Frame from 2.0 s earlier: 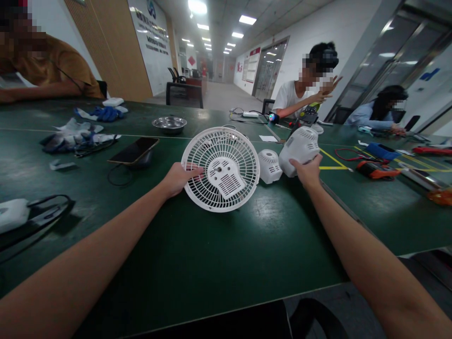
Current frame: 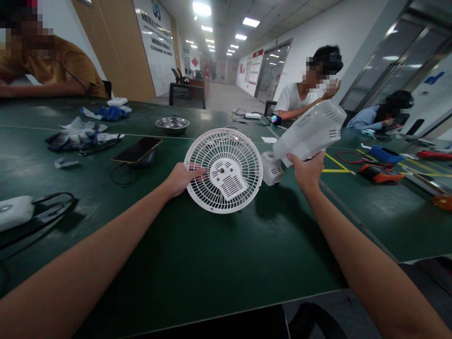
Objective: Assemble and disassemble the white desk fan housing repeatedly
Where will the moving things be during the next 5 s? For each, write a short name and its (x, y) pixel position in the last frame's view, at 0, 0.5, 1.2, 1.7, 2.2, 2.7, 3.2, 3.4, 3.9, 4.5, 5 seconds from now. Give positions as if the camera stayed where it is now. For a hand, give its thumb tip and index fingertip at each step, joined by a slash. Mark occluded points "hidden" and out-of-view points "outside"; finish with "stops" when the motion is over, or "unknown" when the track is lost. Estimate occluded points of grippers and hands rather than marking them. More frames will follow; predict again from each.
small white vented motor cover: (272, 169) hidden hidden hidden hidden (267, 159) (265, 164) (264, 162) (256, 159) stops
large white plastic fan housing: (310, 133) (281, 146) (303, 148) (308, 150) (309, 142) (300, 156) stops
right hand: (288, 155)/(308, 150) (269, 163)/(288, 157) (295, 160)/(314, 153) (311, 151)/(331, 144) (305, 149)/(334, 135) (262, 169)/(275, 158) (262, 174)/(270, 156) (261, 167)/(261, 164) (247, 172)/(237, 180) (243, 178)/(233, 180) (244, 174)/(238, 174)

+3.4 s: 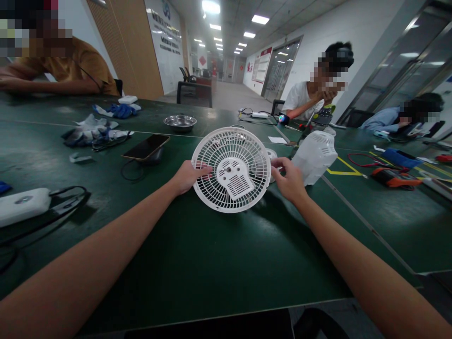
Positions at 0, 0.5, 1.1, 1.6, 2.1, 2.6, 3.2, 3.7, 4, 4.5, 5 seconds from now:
white round fan grille with motor: (232, 169) (231, 170) (228, 171) (231, 168) (244, 162) (225, 194) stops
left hand: (213, 169)/(212, 169) (212, 169)/(210, 169) (210, 168)/(209, 167) (212, 166)/(211, 166) (185, 144)/(208, 164) (197, 153)/(215, 171) (213, 166)/(216, 172) stops
right hand: (268, 168)/(269, 164) (254, 172)/(244, 180) (250, 178)/(240, 180) (252, 174)/(245, 174) (269, 168)/(269, 164) (245, 199)/(254, 171) (238, 195)/(235, 167) (238, 193)/(235, 165) (244, 192)/(239, 169) (253, 187)/(250, 165) (247, 187)/(242, 165)

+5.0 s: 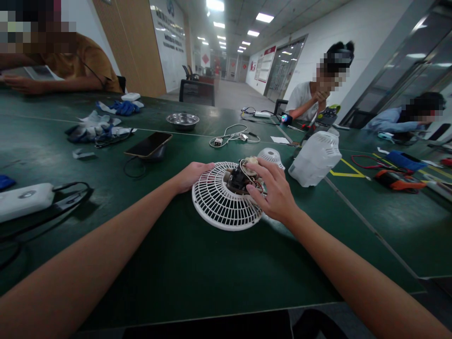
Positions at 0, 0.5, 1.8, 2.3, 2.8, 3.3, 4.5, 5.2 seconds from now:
small white vented motor cover: (271, 157) (271, 157) (271, 157) (271, 157) (270, 164) (272, 161) (240, 171) (247, 174)
right hand: (249, 187)/(245, 165) (254, 184)/(248, 167) (257, 184)/(249, 170) (267, 174)/(270, 153) (270, 178)/(279, 158) (277, 165)/(283, 160) (257, 190)/(262, 160) (261, 193)/(266, 164)

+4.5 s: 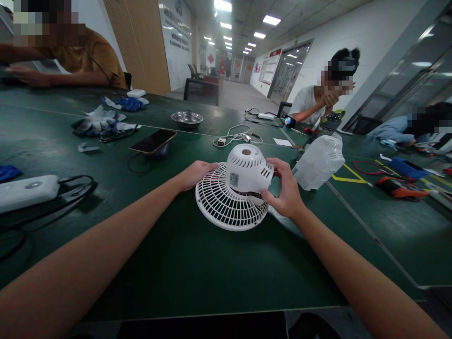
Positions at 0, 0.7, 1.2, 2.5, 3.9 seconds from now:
left hand: (219, 165)/(221, 171) (219, 165)/(221, 171) (219, 165)/(221, 171) (219, 165)/(221, 171) (238, 195)/(240, 169)
right hand: (261, 191)/(267, 162) (264, 194)/(270, 165) (263, 196)/(269, 158) (255, 194)/(266, 156) (245, 197)/(257, 155)

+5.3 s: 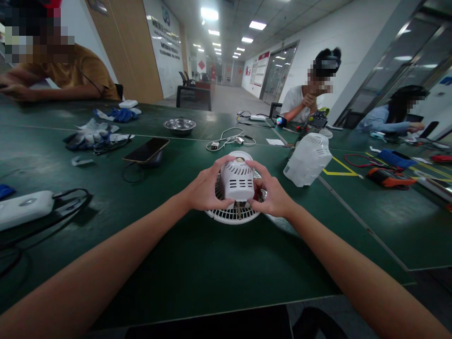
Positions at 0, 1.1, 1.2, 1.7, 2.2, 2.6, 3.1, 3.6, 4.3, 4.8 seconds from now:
white round fan grille with motor: (234, 192) (231, 192) (231, 192) (231, 191) (233, 185) (233, 186) (236, 167) (232, 173) (221, 168) (222, 168)
small white vented motor cover: (238, 180) (244, 177) (242, 177) (244, 177) (248, 166) (250, 168) (251, 173) (259, 171) (274, 166) (274, 166)
left hand: (232, 201)/(235, 157) (210, 167)/(209, 150) (213, 168)/(212, 154) (214, 168)/(215, 161) (205, 167)/(207, 165) (203, 171)/(208, 173) (210, 162)/(211, 162) (215, 169)/(211, 170) (206, 167)/(203, 166) (206, 167)/(204, 166)
right hand: (249, 202)/(245, 163) (249, 191)/(252, 162) (243, 191)/(248, 164) (249, 187)/(246, 160) (252, 178)/(264, 151) (249, 187)/(263, 152) (257, 170)/(247, 175) (260, 169)/(261, 164) (302, 159)/(321, 143) (293, 169)/(314, 162)

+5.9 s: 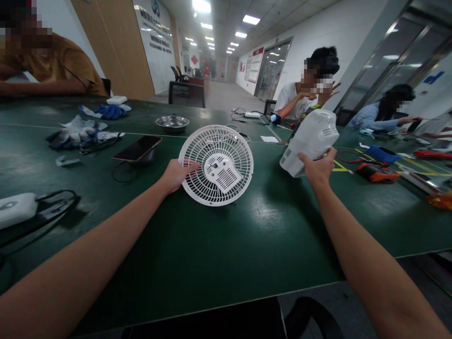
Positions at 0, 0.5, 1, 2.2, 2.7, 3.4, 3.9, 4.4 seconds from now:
white round fan grille with motor: (216, 166) (215, 166) (215, 167) (217, 166) (228, 162) (215, 184) stops
small white vented motor cover: (266, 162) (266, 162) (266, 162) (266, 162) (266, 162) (266, 162) (255, 161) (248, 155)
large white plastic fan housing: (309, 142) (309, 149) (318, 141) (306, 156) stops
left hand: (200, 165)/(198, 163) (199, 165)/(198, 164) (199, 165)/(198, 164) (200, 162)/(197, 163) (179, 146)/(196, 160) (199, 162)/(201, 166) stops
right hand: (298, 155)/(322, 147) (310, 151)/(333, 144) (313, 147)/(344, 135) (241, 170)/(232, 177) (252, 167)/(248, 167) (239, 185)/(245, 168) (256, 174)/(266, 156) (263, 158)/(260, 159)

